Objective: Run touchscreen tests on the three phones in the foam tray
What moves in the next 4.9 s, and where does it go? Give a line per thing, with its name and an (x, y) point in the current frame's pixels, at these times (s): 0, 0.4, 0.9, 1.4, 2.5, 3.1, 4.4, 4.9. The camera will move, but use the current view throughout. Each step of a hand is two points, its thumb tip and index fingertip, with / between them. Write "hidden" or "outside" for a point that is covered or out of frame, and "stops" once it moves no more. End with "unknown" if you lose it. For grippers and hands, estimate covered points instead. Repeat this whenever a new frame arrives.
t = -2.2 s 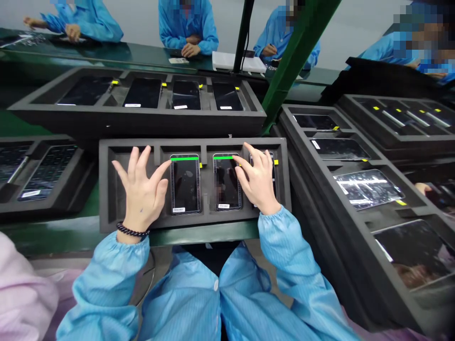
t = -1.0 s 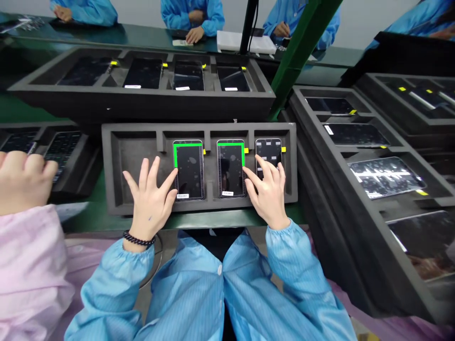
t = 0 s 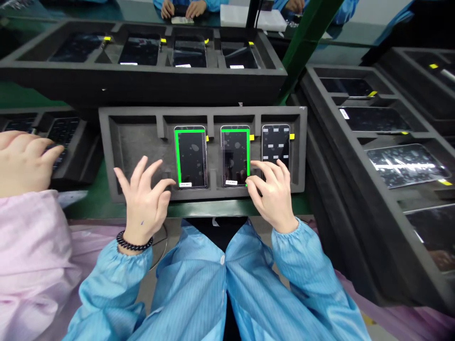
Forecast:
left hand: (169, 191)/(179, 184) (200, 153)/(203, 136) (206, 153)/(208, 137) (205, 174)/(208, 155) (195, 187)/(202, 175) (171, 184)/(178, 166) (169, 186)/(173, 166) (167, 186)/(172, 167)
right hand: (248, 179)/(246, 183) (234, 147)/(230, 137) (226, 146)/(221, 136) (228, 168)/(223, 158) (229, 172)/(224, 165) (237, 182)/(232, 178) (253, 185)/(247, 180) (256, 181)/(249, 188)

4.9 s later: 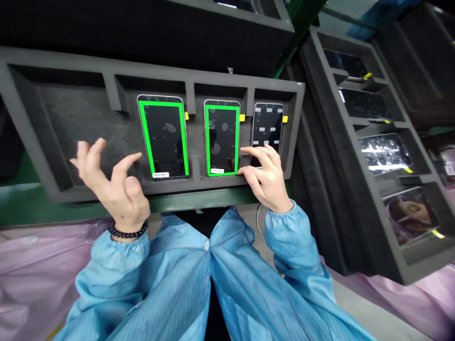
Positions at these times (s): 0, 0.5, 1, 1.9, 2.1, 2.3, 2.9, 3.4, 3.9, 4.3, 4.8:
left hand: (134, 180)/(140, 153) (89, 173)/(73, 149) (85, 173)/(74, 147) (83, 173)/(77, 147) (83, 173)/(78, 147) (83, 174)/(79, 147) (85, 174)/(80, 147) (91, 175)/(84, 147) stops
right hand: (246, 169)/(237, 175) (193, 186)/(187, 179) (154, 190)/(152, 180) (179, 175)/(191, 177) (187, 171)/(190, 170) (185, 181)/(186, 179) (204, 160)/(196, 156) (242, 120)/(235, 108) (227, 155)/(220, 148) (213, 184)/(208, 178) (241, 120)/(239, 104)

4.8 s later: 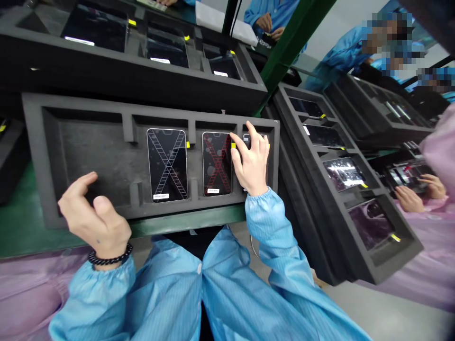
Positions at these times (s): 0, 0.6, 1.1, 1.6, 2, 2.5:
right hand: (233, 148)/(230, 135) (230, 153)/(225, 145) (222, 173)/(216, 166) (209, 204)/(203, 197) (218, 173)/(210, 163) (210, 150)/(204, 138)

